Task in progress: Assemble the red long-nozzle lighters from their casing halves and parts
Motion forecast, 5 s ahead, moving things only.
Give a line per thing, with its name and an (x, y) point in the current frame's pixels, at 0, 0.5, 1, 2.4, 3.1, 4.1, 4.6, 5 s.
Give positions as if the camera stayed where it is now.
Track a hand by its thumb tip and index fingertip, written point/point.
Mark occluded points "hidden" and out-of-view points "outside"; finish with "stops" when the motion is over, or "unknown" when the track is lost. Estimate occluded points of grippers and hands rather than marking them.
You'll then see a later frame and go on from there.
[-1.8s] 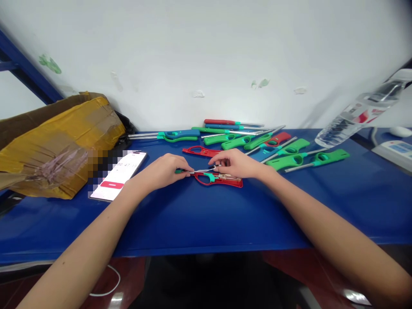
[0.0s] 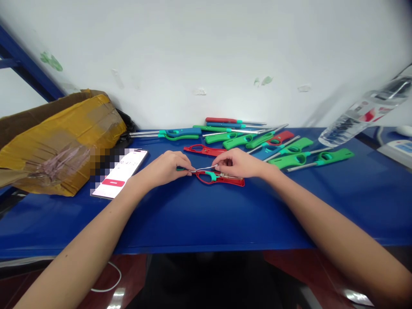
metal nozzle tube with teal collar: (180, 169) (181, 171) hidden hidden hidden hidden hidden (156, 181)
left hand: (192, 173)/(196, 172) (193, 176)/(195, 176) (195, 175)/(197, 174) (195, 174)/(195, 176) (195, 174)/(196, 175) (200, 174)/(198, 175) (202, 170)/(199, 171) (202, 170)/(205, 172)
right hand: (217, 169)/(213, 172) (217, 171)/(212, 170) (218, 163)/(218, 169) (226, 170)/(222, 171) (226, 169)/(221, 169) (226, 167)/(218, 163) (225, 168)/(217, 165) (224, 169)/(217, 167)

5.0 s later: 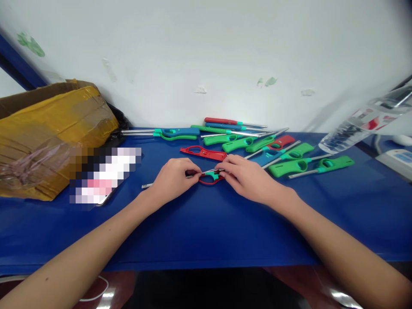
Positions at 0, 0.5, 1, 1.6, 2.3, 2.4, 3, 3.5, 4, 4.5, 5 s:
left hand: (200, 174)/(202, 176) (198, 174)/(204, 176) (203, 179)/(205, 179) (210, 187)/(207, 180) stops
right hand: (223, 174)/(215, 171) (224, 173)/(216, 172) (223, 174)/(217, 174) (230, 173)/(219, 176) (232, 173)/(224, 177) (232, 173)/(224, 177) (236, 175)/(224, 176) stops

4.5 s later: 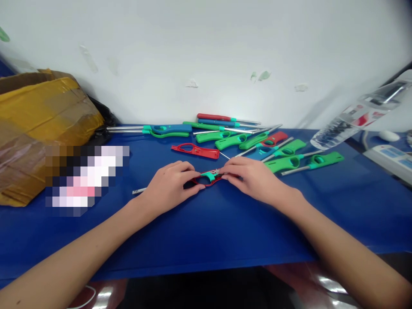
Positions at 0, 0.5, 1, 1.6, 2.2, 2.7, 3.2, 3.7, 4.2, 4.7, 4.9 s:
left hand: (202, 185)/(201, 177) (203, 184)/(201, 177) (202, 185)/(201, 177) (203, 186)/(201, 178) (211, 181)/(209, 176) (209, 180)/(212, 176) (205, 181)/(209, 175) (205, 182)/(208, 178) (199, 190)/(204, 181) (199, 190)/(204, 184) (198, 190)/(202, 185)
right hand: (226, 176)/(218, 175) (227, 175)/(218, 176) (226, 175)/(216, 173) (224, 177)/(216, 177) (224, 177)/(216, 174) (224, 176)/(215, 176) (223, 178)/(213, 178) (221, 178)/(211, 180) (222, 177)/(211, 179) (219, 178)/(211, 173) (218, 178)/(211, 174)

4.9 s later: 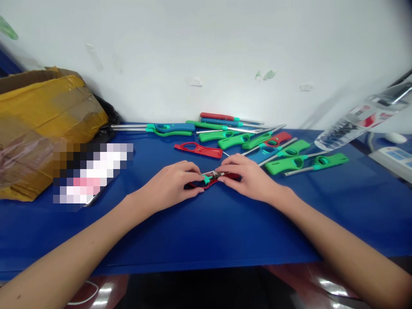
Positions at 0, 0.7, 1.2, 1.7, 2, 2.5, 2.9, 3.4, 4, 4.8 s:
red lighter casing half with teal trigger and inner parts: (212, 178) (211, 179) (212, 176) (213, 173) (214, 173) (215, 171) (215, 169) (215, 170) (216, 163) (217, 168)
metal nozzle tube with teal collar: hidden (130, 194) (130, 196) (130, 198) (132, 199) (136, 196) (136, 194) (136, 193) (139, 188) (139, 183)
left hand: (201, 189)/(205, 184) (201, 187)/(207, 182) (205, 186)/(210, 179) (205, 184)/(209, 178) (206, 184)/(210, 178) (206, 184)/(210, 176) (206, 181)/(211, 174) (205, 183)/(210, 176) (200, 179)/(207, 172) (200, 181)/(207, 174)
right hand: (221, 177)/(214, 173) (223, 178)/(213, 179) (226, 173)/(216, 175) (227, 173)/(215, 175) (224, 174)/(214, 176) (221, 173)/(218, 172) (224, 172)/(219, 168) (224, 172)/(217, 173) (221, 168)/(233, 143) (220, 175)/(220, 165)

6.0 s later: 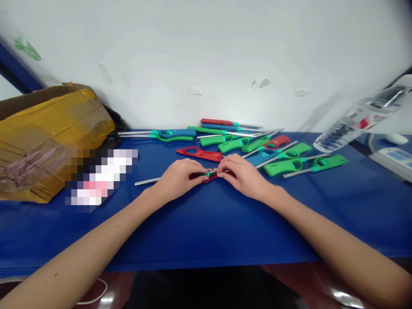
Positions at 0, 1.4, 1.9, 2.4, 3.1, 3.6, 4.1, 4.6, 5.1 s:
left hand: (207, 178)/(211, 175) (205, 177)/(209, 174) (206, 177)/(209, 174) (204, 177)/(208, 173) (204, 178)/(209, 166) (205, 178)/(210, 172) (209, 180)/(215, 175) (211, 177)/(214, 176) (210, 177)/(212, 178)

